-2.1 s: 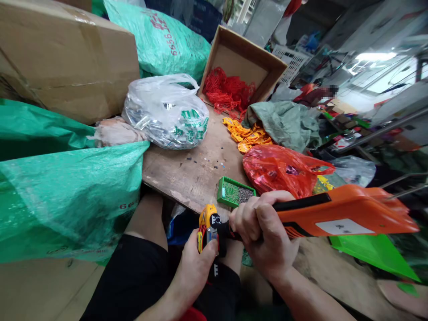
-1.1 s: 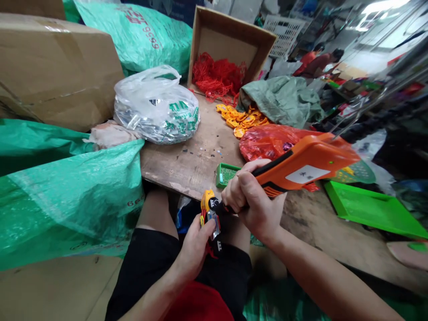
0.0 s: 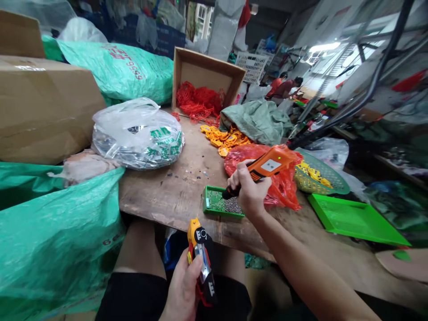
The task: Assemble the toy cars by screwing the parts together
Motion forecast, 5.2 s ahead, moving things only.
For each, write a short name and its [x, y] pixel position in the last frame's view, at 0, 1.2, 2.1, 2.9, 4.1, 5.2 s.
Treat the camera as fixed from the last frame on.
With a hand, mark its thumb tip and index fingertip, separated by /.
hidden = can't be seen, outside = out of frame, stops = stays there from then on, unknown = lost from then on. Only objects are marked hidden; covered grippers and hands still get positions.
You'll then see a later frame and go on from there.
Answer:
yellow and black toy car: [201, 261] [202, 258] [203, 255] [203, 254] [202, 253] [183, 259]
orange electric screwdriver: [259, 171] [247, 169] hidden hidden hidden [250, 166]
left hand: [200, 251]/[207, 252] [202, 250]/[206, 248] [202, 249]/[206, 251] [203, 249]/[207, 249] [202, 249]/[205, 246] [180, 255]/[189, 248]
right hand: [238, 162]/[242, 167] [230, 162]/[234, 167] [270, 240]/[276, 254] [250, 250]/[255, 259] [234, 232]/[243, 246] [228, 167]/[235, 156]

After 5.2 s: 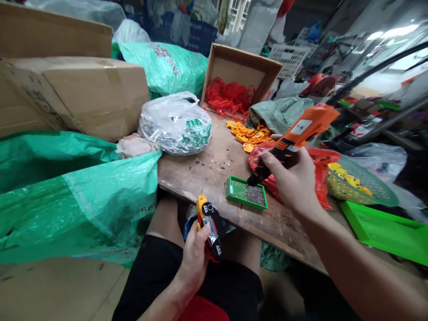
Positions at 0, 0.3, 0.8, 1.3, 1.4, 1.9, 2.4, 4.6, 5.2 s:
yellow and black toy car: [209, 227] [206, 226] [201, 219] [200, 215] [200, 213] [213, 213] [205, 207] hidden hidden
orange electric screwdriver: [292, 143] [289, 136] [248, 103] stops
right hand: [262, 152]/[269, 144] [258, 154]/[268, 146] [216, 227]/[215, 218] [212, 226]/[208, 214] [216, 224]/[211, 214] [212, 213]/[216, 201] [200, 203]/[204, 193] [173, 112]/[175, 107] [199, 123]/[202, 126]

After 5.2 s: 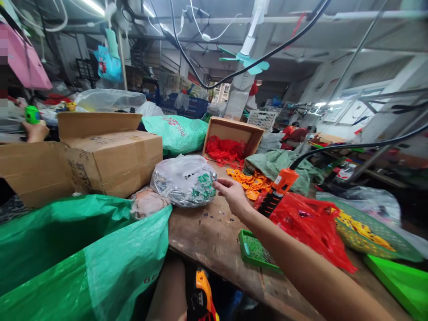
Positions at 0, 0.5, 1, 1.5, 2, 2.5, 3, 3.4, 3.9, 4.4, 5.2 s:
yellow and black toy car: hidden [207, 315] [208, 299] [214, 298] [217, 299] [216, 299] [216, 300] [215, 298] [216, 298] [220, 298] [220, 299]
small silver toy car trim piece: [214, 181] [225, 221] [226, 265] [223, 295] [224, 295] [222, 295] [220, 294] [219, 291] [219, 295] [224, 295] [224, 296]
right hand: [211, 180]/[213, 181] [224, 225]/[224, 211] [228, 264]/[235, 261] [230, 299]/[230, 304] [231, 295]/[231, 303] [228, 296]/[229, 306] [226, 294]/[227, 305] [224, 294]/[225, 304] [224, 297]/[224, 305] [229, 296]/[227, 302] [228, 295]/[228, 304]

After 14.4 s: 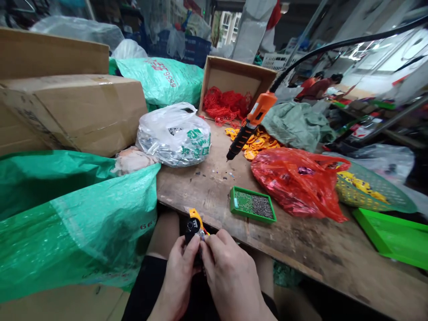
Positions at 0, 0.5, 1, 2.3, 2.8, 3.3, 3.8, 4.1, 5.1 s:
yellow and black toy car: [195, 235] [192, 238] [193, 242] [195, 245] [198, 252] [200, 265] [207, 280] [207, 284] [199, 248]
small silver toy car trim piece: [202, 236] [198, 239] hidden hidden [203, 251] [201, 264] [207, 284] [210, 293] [206, 253]
left hand: [199, 233]/[200, 237] [199, 234]/[201, 238] [198, 236]/[201, 240] [201, 236]/[205, 240] [201, 234]/[203, 239] [197, 244]/[205, 244] [207, 259]/[213, 255] [209, 265]/[214, 262] [199, 241]/[199, 236]
right hand: [205, 240]/[203, 254] [203, 245]/[202, 254] [202, 248]/[199, 250] [203, 243]/[202, 250] [209, 243]/[201, 246] [199, 230]/[196, 221] [208, 243]/[203, 230] [209, 248]/[205, 230] [213, 267]/[205, 254]

